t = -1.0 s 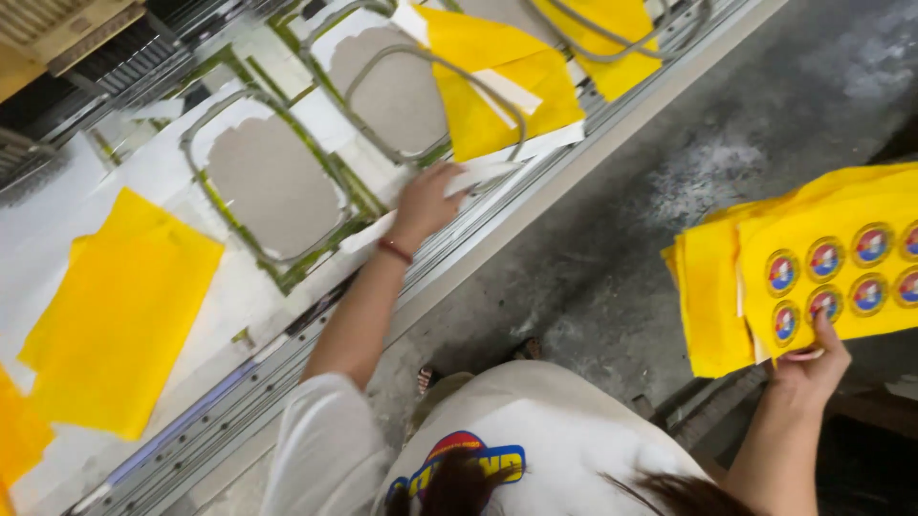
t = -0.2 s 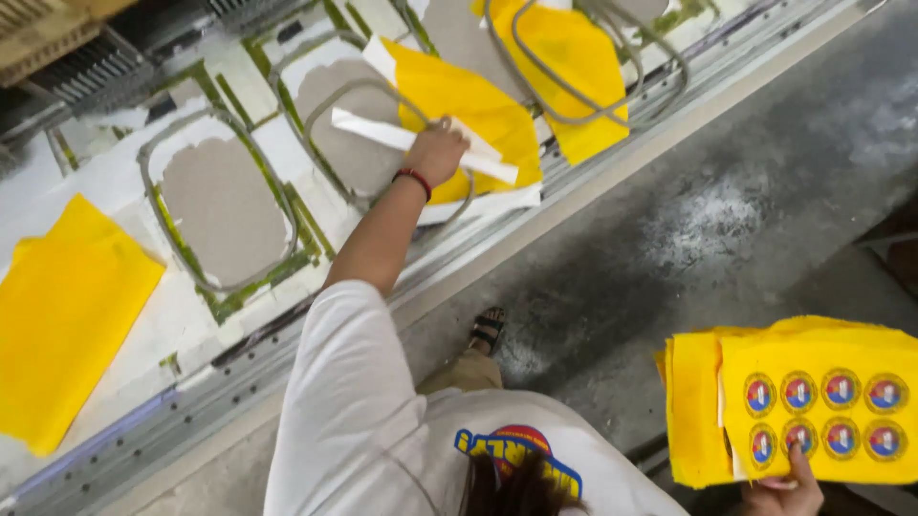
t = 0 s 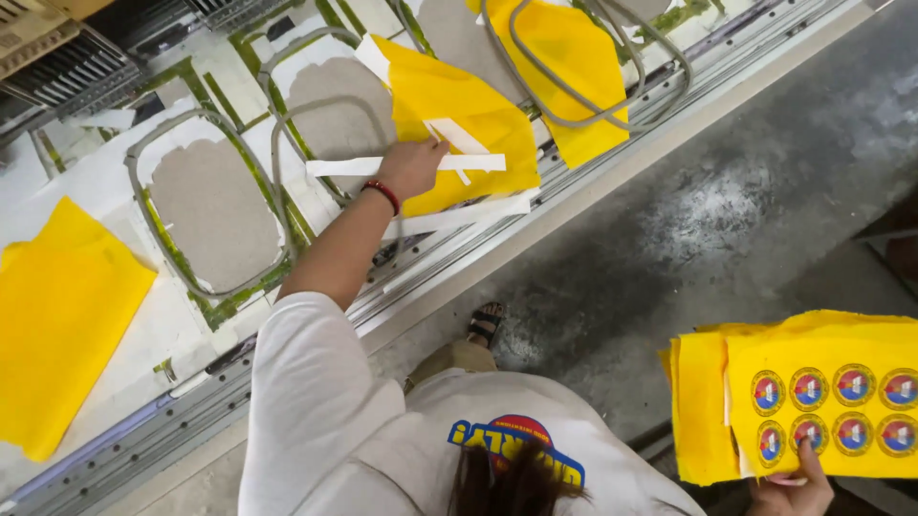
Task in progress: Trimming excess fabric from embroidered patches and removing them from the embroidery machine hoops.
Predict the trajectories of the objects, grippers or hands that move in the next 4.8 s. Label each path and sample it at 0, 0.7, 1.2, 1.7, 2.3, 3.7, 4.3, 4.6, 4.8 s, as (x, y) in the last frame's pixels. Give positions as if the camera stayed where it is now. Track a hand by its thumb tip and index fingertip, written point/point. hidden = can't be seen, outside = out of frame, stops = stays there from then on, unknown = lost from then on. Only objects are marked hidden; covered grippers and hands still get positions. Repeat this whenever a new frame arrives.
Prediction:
stack of yellow fabric with embroidered patches: (800, 398) (775, 355) (773, 394) (755, 407) (729, 439) outside outside outside outside
bunch of white backing strips: (406, 165) (417, 145) (399, 111) (441, 212) (469, 178) outside outside outside outside
grey embroidery hoop: (337, 179) (296, 208) (296, 208) (296, 208) (296, 208) hidden hidden hidden hidden
left hand: (429, 163)/(443, 151) (446, 144)/(457, 133) (436, 126)/(442, 94) (449, 225)/(441, 199) (471, 199)/(471, 179) outside outside outside outside
right hand: (807, 431)/(814, 418) (772, 386)/(777, 379) (767, 422)/(770, 414) (751, 430)/(759, 425) (721, 449)/(718, 461) outside outside outside outside

